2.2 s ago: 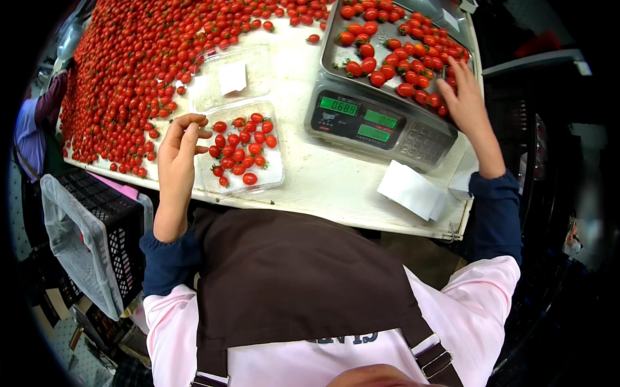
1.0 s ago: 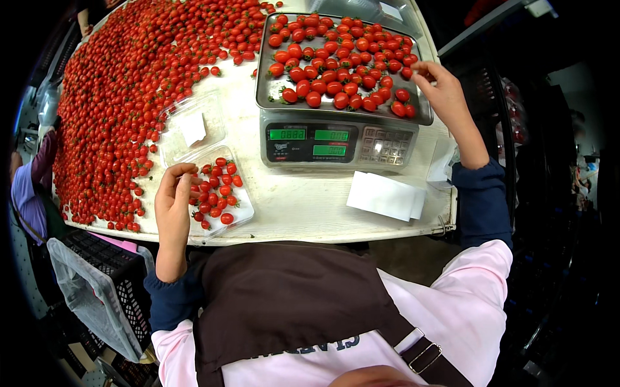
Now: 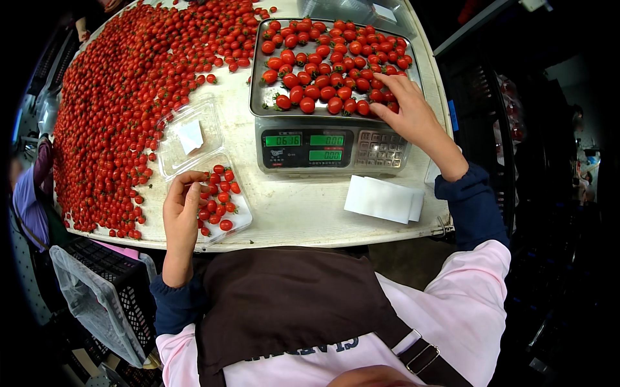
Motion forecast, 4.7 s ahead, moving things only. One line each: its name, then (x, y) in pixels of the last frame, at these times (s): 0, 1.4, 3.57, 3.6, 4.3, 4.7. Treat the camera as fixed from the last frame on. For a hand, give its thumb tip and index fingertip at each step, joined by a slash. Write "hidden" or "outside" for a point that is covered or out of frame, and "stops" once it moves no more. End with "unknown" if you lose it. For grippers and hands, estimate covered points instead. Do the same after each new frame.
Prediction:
small handful of cherry tomatoes: (386, 99) (393, 63) (228, 194) (224, 197) (194, 193) (196, 194)
left hand: (196, 184)/(202, 176) (260, 168)/(269, 162) (234, 184)/(250, 179) (228, 186)/(243, 181) (192, 192)/(196, 197) (193, 200)/(188, 190)
right hand: (374, 105)/(378, 74) (381, 61)/(385, 53) (317, 115)/(313, 70) (330, 100)/(329, 60) (319, 92)/(310, 54) (352, 73)/(345, 52)

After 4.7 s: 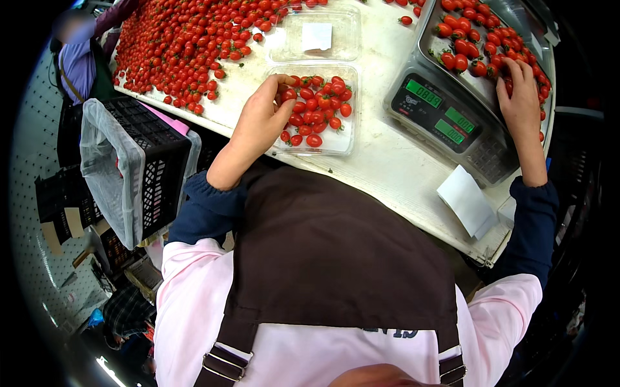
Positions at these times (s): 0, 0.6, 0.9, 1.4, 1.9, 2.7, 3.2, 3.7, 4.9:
single cherry tomato: hidden (284, 102) (167, 123) hidden hidden hidden hidden hidden hidden
left hand: (293, 98)/(292, 85) (282, 95)/(296, 103) (165, 129)/(165, 118) (143, 149)/(126, 140) (268, 108)/(266, 95) (264, 107)/(266, 95) (277, 107)/(281, 93) (285, 106)/(289, 93) (375, 58)/(380, 39)
right hand: (501, 78)/(505, 57) (512, 68)/(513, 61) (533, 70)/(530, 63) (532, 66)/(527, 54) (391, 61)/(389, 35) (494, 82)/(492, 56) (484, 67)/(489, 41) (509, 74)/(518, 59) (512, 120)/(527, 88)

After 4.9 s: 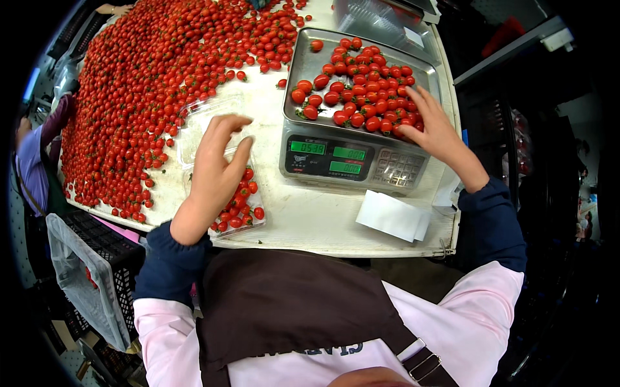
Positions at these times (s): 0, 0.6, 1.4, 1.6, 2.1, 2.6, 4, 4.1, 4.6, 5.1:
double handful of cherry tomatoes: (360, 108) (371, 110) (369, 100) (365, 89) (236, 149) (214, 180) (224, 190) stops
left hand: (250, 141)/(249, 124) (352, 125)/(344, 80) (365, 114)/(372, 79) (364, 103)/(365, 69) (234, 163)/(230, 130) (212, 187)/(207, 172) (73, 287)/(72, 280) (71, 295)/(69, 293) (92, 252)/(100, 251) (152, 201)/(138, 185)
right hand: (402, 124)/(406, 87) (396, 134)/(411, 93) (371, 93)/(377, 82) (370, 79)/(372, 76) (235, 140)/(242, 129) (218, 179)/(215, 170) (249, 160)/(245, 151) (257, 154)/(251, 145) (374, 72)/(380, 46) (357, 98)/(356, 68)

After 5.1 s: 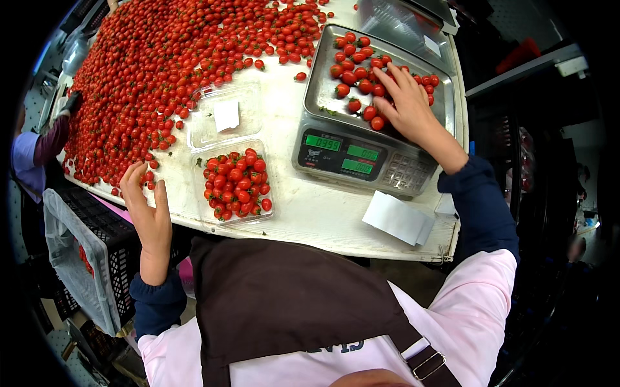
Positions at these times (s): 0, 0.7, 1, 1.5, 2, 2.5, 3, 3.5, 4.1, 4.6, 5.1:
double handful of cherry tomatoes: hidden hidden (388, 106) (388, 106) (388, 106) (387, 109) (384, 102) (386, 86) (260, 119) (240, 172) (240, 172)
left hand: (158, 180)/(145, 163) (203, 177)/(196, 158) (265, 142)/(265, 122) (344, 125)/(348, 109) (342, 115)/(345, 90) (343, 111)/(346, 64) (365, 117)/(380, 76) (379, 106)/(384, 68) (250, 147)/(252, 97) (209, 173)/(209, 155) (229, 202)/(228, 187)
right hand: (376, 99)/(378, 70) (373, 105)/(368, 75) (425, 93)/(426, 76) (405, 64)/(403, 58) (412, 91)/(416, 73) (424, 134)/(439, 101) (389, 124)/(398, 84) (392, 89)/(393, 72) (262, 130)/(261, 102) (262, 156)/(255, 137) (262, 208)/(247, 199)

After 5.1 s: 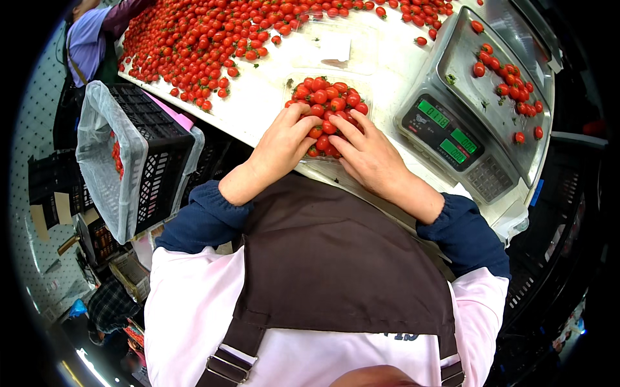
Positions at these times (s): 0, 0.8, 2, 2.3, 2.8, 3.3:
handful of cherry tomatoes: hidden hidden (511, 89) (511, 89) (498, 100) (490, 107)
left hand: (312, 135)/(318, 119) (326, 127)/(332, 107) (312, 111)/(315, 88) (371, 63)/(373, 39) (495, 75)/(494, 58) (471, 93)/(487, 60)
right hand: (346, 154)/(334, 139) (484, 59)/(491, 36) (379, 103)/(380, 72) (529, 98)/(538, 89) (524, 102)/(526, 86) (507, 136)/(521, 111)

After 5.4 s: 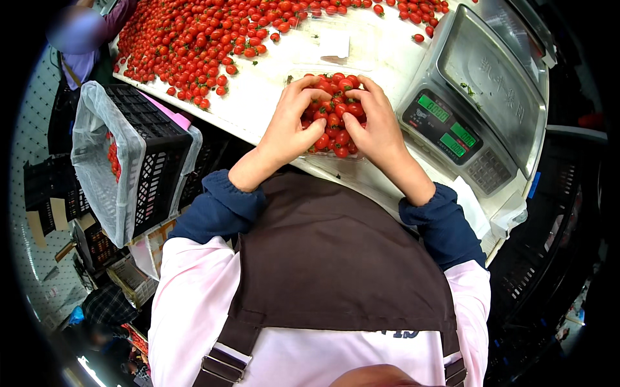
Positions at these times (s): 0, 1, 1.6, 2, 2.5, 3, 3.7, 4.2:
clear plastic clamshell box: (332, 97) (354, 72) (473, 54) stops
a few cherry tomatoes: hidden hidden hidden hidden hidden (335, 11) (331, 38) (299, 30)
left hand: (321, 120)/(326, 96) (308, 43)/(314, 39) (466, 58)/(457, 56) (328, 79)/(334, 76) (330, 72)/(334, 68) (337, 19)/(339, 9) (329, 25)/(330, 31) (298, 19)/(292, 17)
right hand: (348, 114)/(351, 93) (433, 101)/(431, 85) (535, 73)/(530, 67) (547, 100)/(545, 90) (498, 66)/(496, 43) (537, 154)/(538, 132) (488, 190)/(488, 176) (472, 185)/(471, 174)

